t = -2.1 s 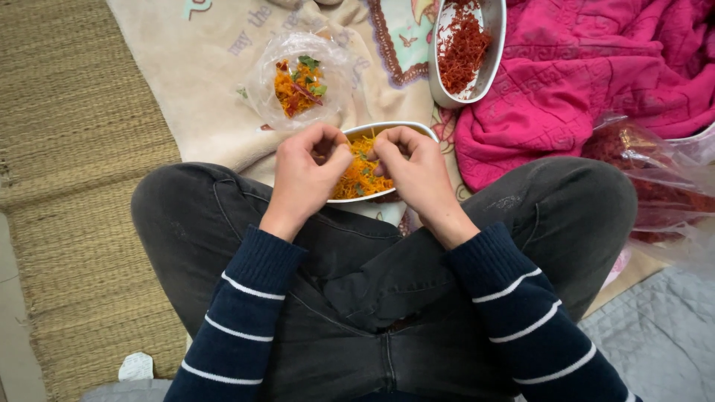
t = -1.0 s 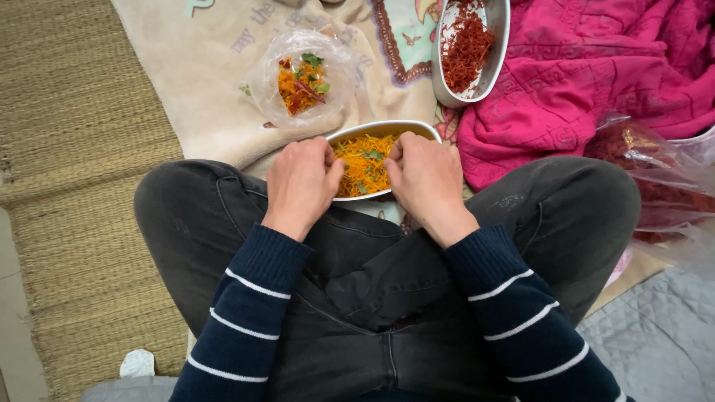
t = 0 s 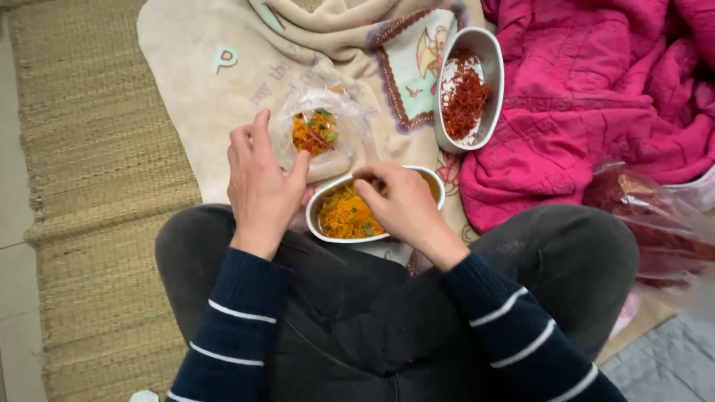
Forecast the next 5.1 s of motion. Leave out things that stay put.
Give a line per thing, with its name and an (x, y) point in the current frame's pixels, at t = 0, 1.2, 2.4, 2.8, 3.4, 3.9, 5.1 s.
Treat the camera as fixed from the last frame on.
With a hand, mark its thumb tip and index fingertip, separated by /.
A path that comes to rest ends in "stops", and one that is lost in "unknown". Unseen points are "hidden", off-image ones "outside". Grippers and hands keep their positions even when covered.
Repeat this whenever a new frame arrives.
clump of orange shredded food: hidden (317, 128) (402, 204) (394, 204) (386, 196) (384, 197) (382, 200)
left hand: (307, 157)/(269, 112) (289, 126)/(278, 107) (400, 214)/(403, 196) (384, 204)/(393, 194) (384, 204)/(384, 190) (389, 203)/(387, 196) (375, 198)/(375, 198)
right hand: (360, 186)/(358, 179) (320, 134)/(322, 123) (413, 194)/(390, 171) (400, 190)/(381, 186) (387, 189)/(384, 202) (386, 191)/(386, 205) (392, 200)/(385, 204)

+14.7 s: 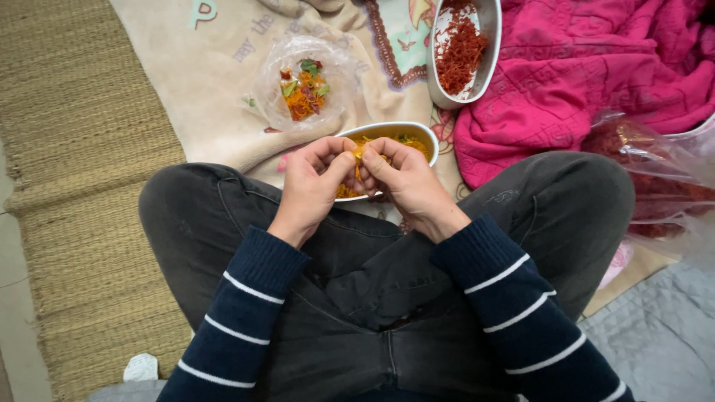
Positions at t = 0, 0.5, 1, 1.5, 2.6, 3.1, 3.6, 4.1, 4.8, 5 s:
clump of orange shredded food: (357, 156) (357, 157) (356, 157) (357, 160) (373, 162) (359, 158) (395, 163) (378, 173) (364, 156) (365, 152)
left hand: (352, 157)/(357, 149) (352, 156)/(354, 151) (351, 159)/(354, 156) (351, 157)/(354, 154) (344, 148)/(348, 149) (351, 156)/(350, 157) (332, 168)/(331, 167) (364, 167)/(364, 164) (355, 159)/(351, 146) (360, 163)/(359, 153)
right hand: (365, 148)/(361, 158) (362, 147)/(361, 160) (361, 154)/(360, 161) (364, 160)/(360, 160) (369, 158)/(362, 167) (370, 153)/(363, 165) (410, 123)/(382, 133) (392, 131)/(371, 138) (373, 149)/(365, 149) (372, 151)/(366, 152)

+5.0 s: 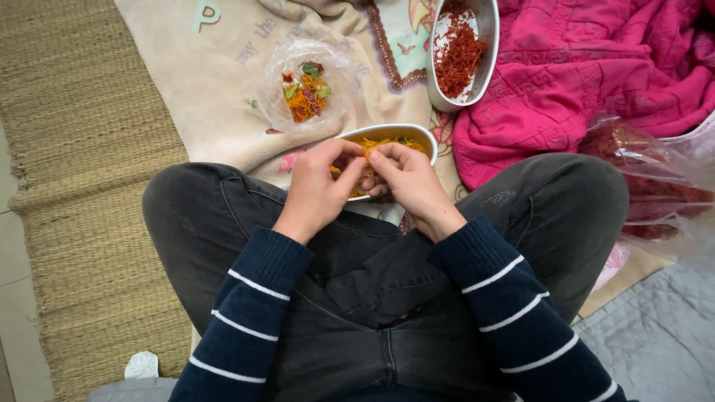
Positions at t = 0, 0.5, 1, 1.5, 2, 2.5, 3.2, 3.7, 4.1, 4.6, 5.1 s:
clump of orange shredded food: (368, 154) (384, 143) (366, 159) (384, 145) (363, 161) (364, 161) (364, 158) (359, 159) (370, 165) (356, 161) (361, 160)
left hand: (363, 165)/(362, 155) (356, 160)/(358, 151) (360, 162)/(359, 162) (357, 166)/(348, 181) (356, 157)/(356, 155) (366, 167)/(359, 156) (364, 163)/(360, 163) (355, 159)/(354, 161) (334, 146)/(334, 149) (350, 156)/(349, 154) (356, 162)/(355, 163)
right hand: (375, 154)/(369, 155) (391, 144)/(383, 139) (372, 155)/(371, 149) (396, 140)/(382, 139) (375, 155)/(369, 154) (377, 153)/(365, 154) (369, 153)/(367, 151) (364, 162)/(362, 166) (369, 167)/(364, 173) (357, 164)/(358, 164) (364, 158)/(361, 159)

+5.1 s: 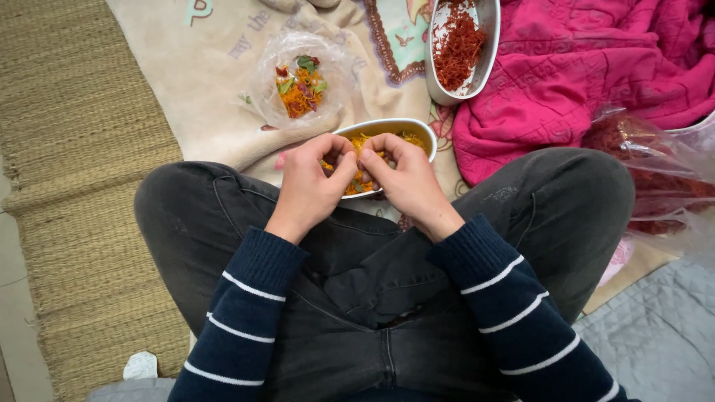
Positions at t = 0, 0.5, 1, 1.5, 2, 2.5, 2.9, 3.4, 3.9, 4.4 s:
left hand: (354, 157)/(352, 158) (353, 154)/(354, 152) (347, 158)/(344, 159) (348, 153)/(350, 152) (362, 165)/(361, 157) (352, 156)/(348, 154) (357, 152)/(356, 152) (347, 151)/(346, 154) (350, 149)/(349, 143) (349, 153)/(351, 149)
right hand: (362, 152)/(359, 154) (364, 148)/(361, 152) (381, 148)/(369, 153) (381, 147)/(366, 150) (385, 142)/(369, 135) (366, 151)/(366, 150) (364, 149)/(361, 155) (371, 147)/(367, 151) (360, 156)/(358, 157) (360, 159)/(358, 159)

